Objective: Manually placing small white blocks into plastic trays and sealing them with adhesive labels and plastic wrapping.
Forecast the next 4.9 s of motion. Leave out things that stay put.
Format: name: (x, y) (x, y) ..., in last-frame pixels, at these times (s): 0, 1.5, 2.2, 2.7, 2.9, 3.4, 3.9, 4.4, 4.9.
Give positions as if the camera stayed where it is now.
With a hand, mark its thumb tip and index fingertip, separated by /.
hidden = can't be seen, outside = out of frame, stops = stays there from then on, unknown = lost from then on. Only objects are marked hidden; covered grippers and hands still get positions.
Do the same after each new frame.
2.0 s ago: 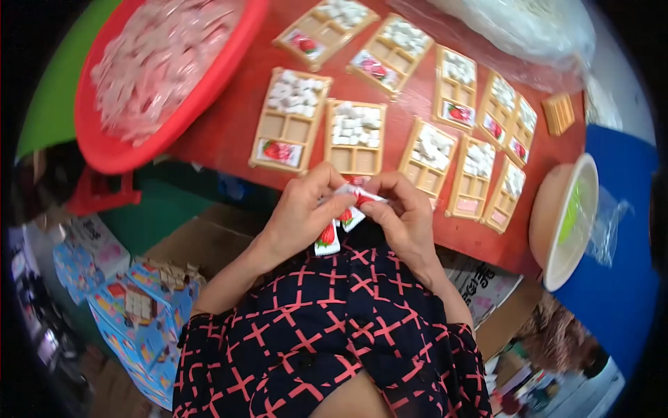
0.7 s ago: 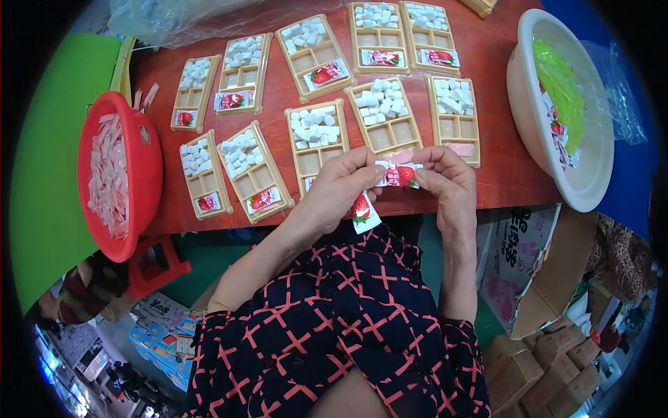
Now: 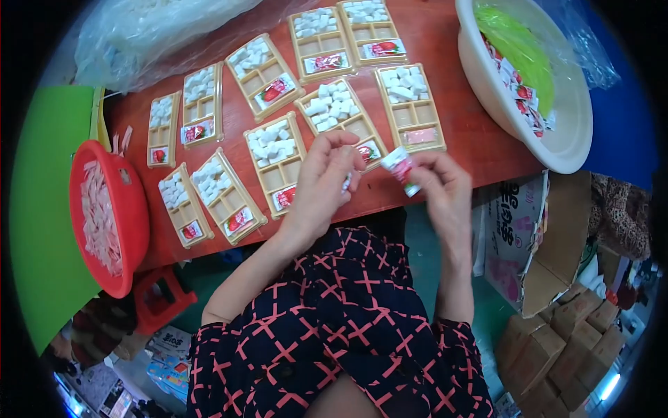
large plastic bag of white blocks: (162, 33) outside outside outside stops
stack of yellow-backed label sheets: hidden (84, 119) (84, 119) (93, 106) (97, 101) outside outside (108, 17) (97, 19)
strawberry sachet: (364, 154) hidden (181, 233) stops
strawberry sachet: (402, 170) hidden (394, 146) stops
left hand: (347, 145)/(354, 136) (161, 217)/(148, 215) (137, 251)/(133, 250) (140, 249)/(138, 247) (141, 250)/(140, 248) (141, 249)/(140, 246) (141, 253)/(139, 250) stops
right hand: (414, 168)/(408, 165) (143, 99)/(128, 99) outside (108, 110)/(123, 101) (108, 88)/(114, 80) outside unknown

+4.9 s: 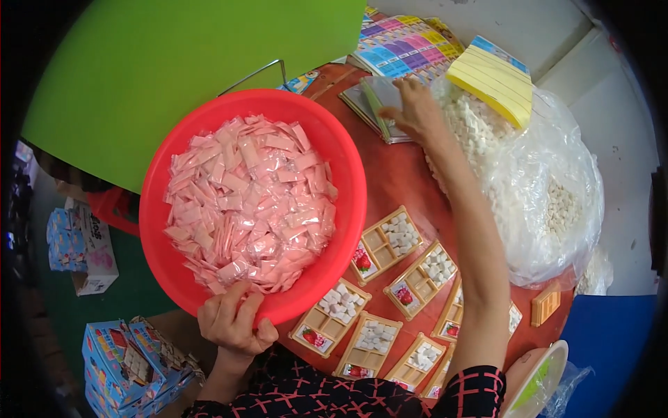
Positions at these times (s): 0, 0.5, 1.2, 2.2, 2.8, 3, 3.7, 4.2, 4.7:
stack of clear plastic lids: (388, 104) (362, 113) (419, 272) (448, 398) (431, 368) (453, 371) (456, 377) (451, 374) (438, 371)
clear plastic lid: hidden hidden hidden (433, 387) (372, 325) (330, 307) (320, 297) (323, 289) (327, 297)
left hand: (267, 315)/(254, 295) (271, 314)/(258, 295) (365, 348)/(370, 323) (439, 398)/(434, 400) (355, 348)/(354, 321) (310, 307)/(309, 281) (336, 302)/(343, 273) (344, 289)/(345, 257) (404, 362)/(407, 345)
right hand: (384, 111)/(398, 81) (368, 152)/(375, 106) (395, 334)/(431, 243) outside/(434, 357) (383, 386)/(424, 344) (419, 386)/(451, 342) (424, 399)/(447, 357) (416, 401)/(441, 356) (414, 399)/(432, 340)

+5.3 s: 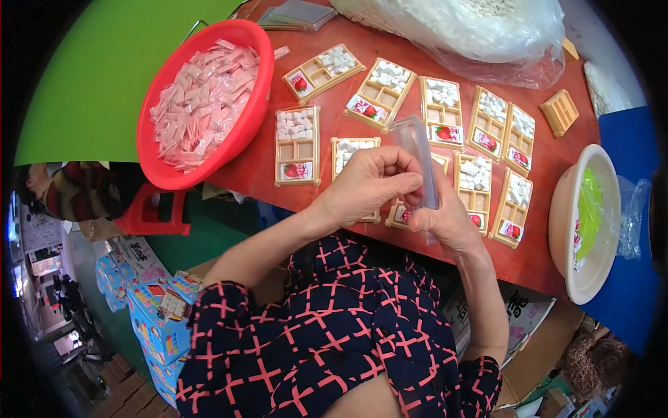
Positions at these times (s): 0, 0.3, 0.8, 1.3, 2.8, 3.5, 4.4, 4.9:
stack of clear plastic lids: (417, 169) (473, 189) (462, 181) (445, 179) (421, 174) (480, 205) (509, 205) (454, 216)
clear plastic lid: hidden (452, 187) (356, 169) (353, 178) hidden (354, 172) stops
clear plastic lid: hidden hidden hidden hidden hidden (432, 193) (409, 188) (416, 184)
left hand: (418, 177)/(423, 176) (451, 175)/(449, 184) (356, 175)/(341, 144) (343, 183)/(322, 138) (425, 196)/(433, 200) (427, 206)/(420, 180) (402, 196)/(428, 171) (456, 228)/(456, 225)
right hand: (421, 226)/(407, 153) (473, 230)/(454, 164) (432, 217)/(455, 172) (418, 217)/(438, 172) (420, 255)/(418, 151) (444, 227)/(484, 188) (484, 233)/(500, 193) (424, 274)/(451, 193)

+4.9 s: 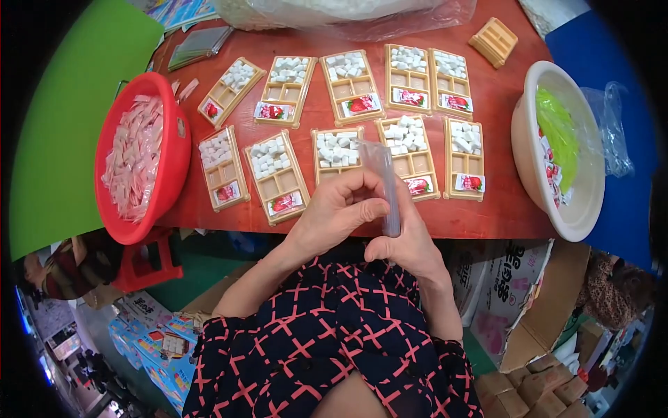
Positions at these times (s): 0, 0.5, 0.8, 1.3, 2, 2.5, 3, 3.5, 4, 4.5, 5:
stack of clear plastic lids: (382, 188) (403, 201) (459, 178) (459, 167) (484, 156) (487, 162) (492, 160) (485, 159) (489, 160) (488, 157) (481, 157)
strawberry sachet: (419, 187) (419, 187) (419, 187) (419, 187) (419, 187) (419, 187) (419, 182) (419, 177) (425, 178) (420, 170) hidden
tan tray of white blocks: (409, 157) (409, 157) (409, 157) (409, 157) (409, 157) (411, 157) (404, 156) (404, 149) (410, 148) (412, 141) (418, 141)
clear plastic lid: hidden (387, 200) (416, 187) (421, 179) (409, 157) (412, 156) (404, 155) (404, 148) (410, 147) (412, 140) (418, 140)
left hand: (386, 202)/(388, 198) (388, 196)/(390, 200) (394, 190)/(391, 171) (415, 196)/(409, 160) (395, 168)/(372, 128) (404, 171)/(418, 138) (428, 187)/(415, 137) (416, 173)/(401, 129) (417, 173)/(411, 127) (410, 158)/(402, 119) (419, 153)/(412, 122)
right hand: (360, 261)/(379, 164) (416, 248)/(385, 169) (413, 210)/(447, 157) (429, 209)/(452, 151) (451, 181)/(476, 152) (454, 188)/(478, 156) (461, 192)/(487, 155) (453, 192)/(484, 150) (457, 190)/(487, 150) (457, 187)/(485, 149) (450, 189)/(477, 148)

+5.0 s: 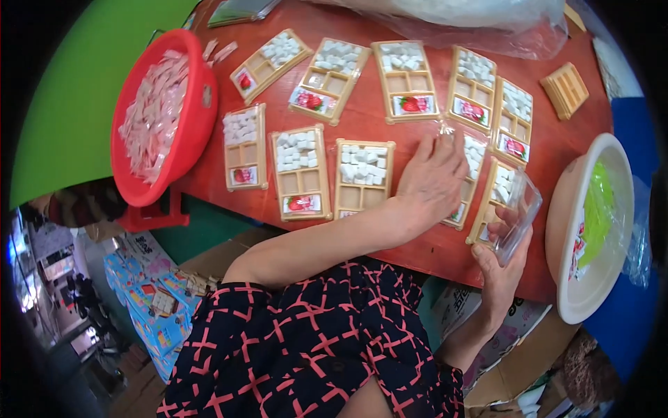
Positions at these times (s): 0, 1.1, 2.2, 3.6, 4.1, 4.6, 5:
stack of clear plastic lids: (517, 217) (477, 198) (415, 115) (453, 140) (448, 150) (393, 151) (388, 157)
tan tray of white blocks: (270, 64) (270, 64) (270, 64) (282, 55) (267, 59) (263, 64) (263, 64)
tan tray of white blocks: (363, 182) (373, 188) (374, 193) stops
clear plastic lid: (363, 182) (373, 188) (374, 193) stops
clear plastic lid: hidden hidden (340, 112) (280, 55) (267, 59) (263, 64) (263, 64)
left hand: (456, 185)/(459, 149) (398, 204)/(383, 140) (336, 140)/(338, 126) (297, 72)/(283, 37) (300, 59)/(261, 35) (391, 181)/(395, 175) (392, 176)/(398, 173)
right hand: (476, 243)/(516, 202) (435, 242)/(483, 181) (348, 161)/(404, 101) (410, 177)/(448, 125) (404, 190)/(444, 126) (356, 212)/(387, 134) (358, 228)/(386, 136)

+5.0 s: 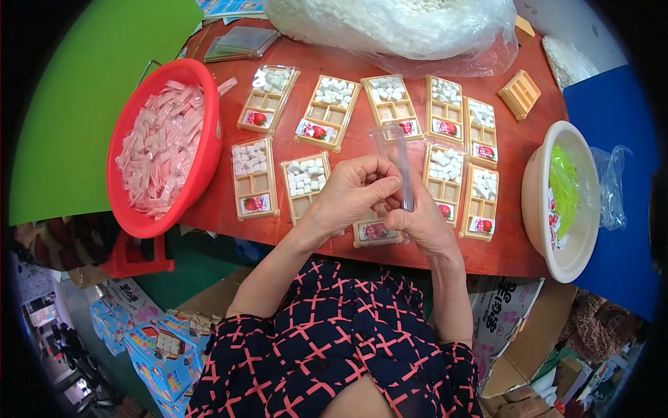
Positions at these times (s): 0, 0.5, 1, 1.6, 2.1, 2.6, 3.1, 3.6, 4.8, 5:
stack of clear plastic lids: (395, 170) (397, 166) (393, 175) (396, 167) (424, 152) (453, 155) (450, 158) (462, 173) (466, 152) (463, 150)
tan tray of white blocks: (391, 108) (391, 108) (391, 108) (391, 108) (391, 108) (391, 108) (391, 108) (397, 109) (386, 138) (389, 137)
clear plastic lid: hidden hidden hidden (371, 160) (381, 138) (328, 93) (333, 100) stops
left hand: (399, 186)/(403, 183) (400, 181)/(402, 185) (393, 173)/(397, 176) (397, 185)/(398, 183) (381, 157)/(378, 139) (335, 95)/(312, 88) (343, 107)/(335, 77) (388, 107)/(384, 75) (382, 139)/(377, 100) (394, 141)/(386, 101)
right hand: (387, 224)/(386, 156) (414, 218)/(383, 155) (405, 194)/(381, 156) (390, 213)/(374, 176) (389, 183)/(420, 135) (422, 184)/(438, 143) (423, 188)/(438, 146) (436, 203)/(448, 157) (443, 180)/(451, 142) (446, 180)/(454, 142)

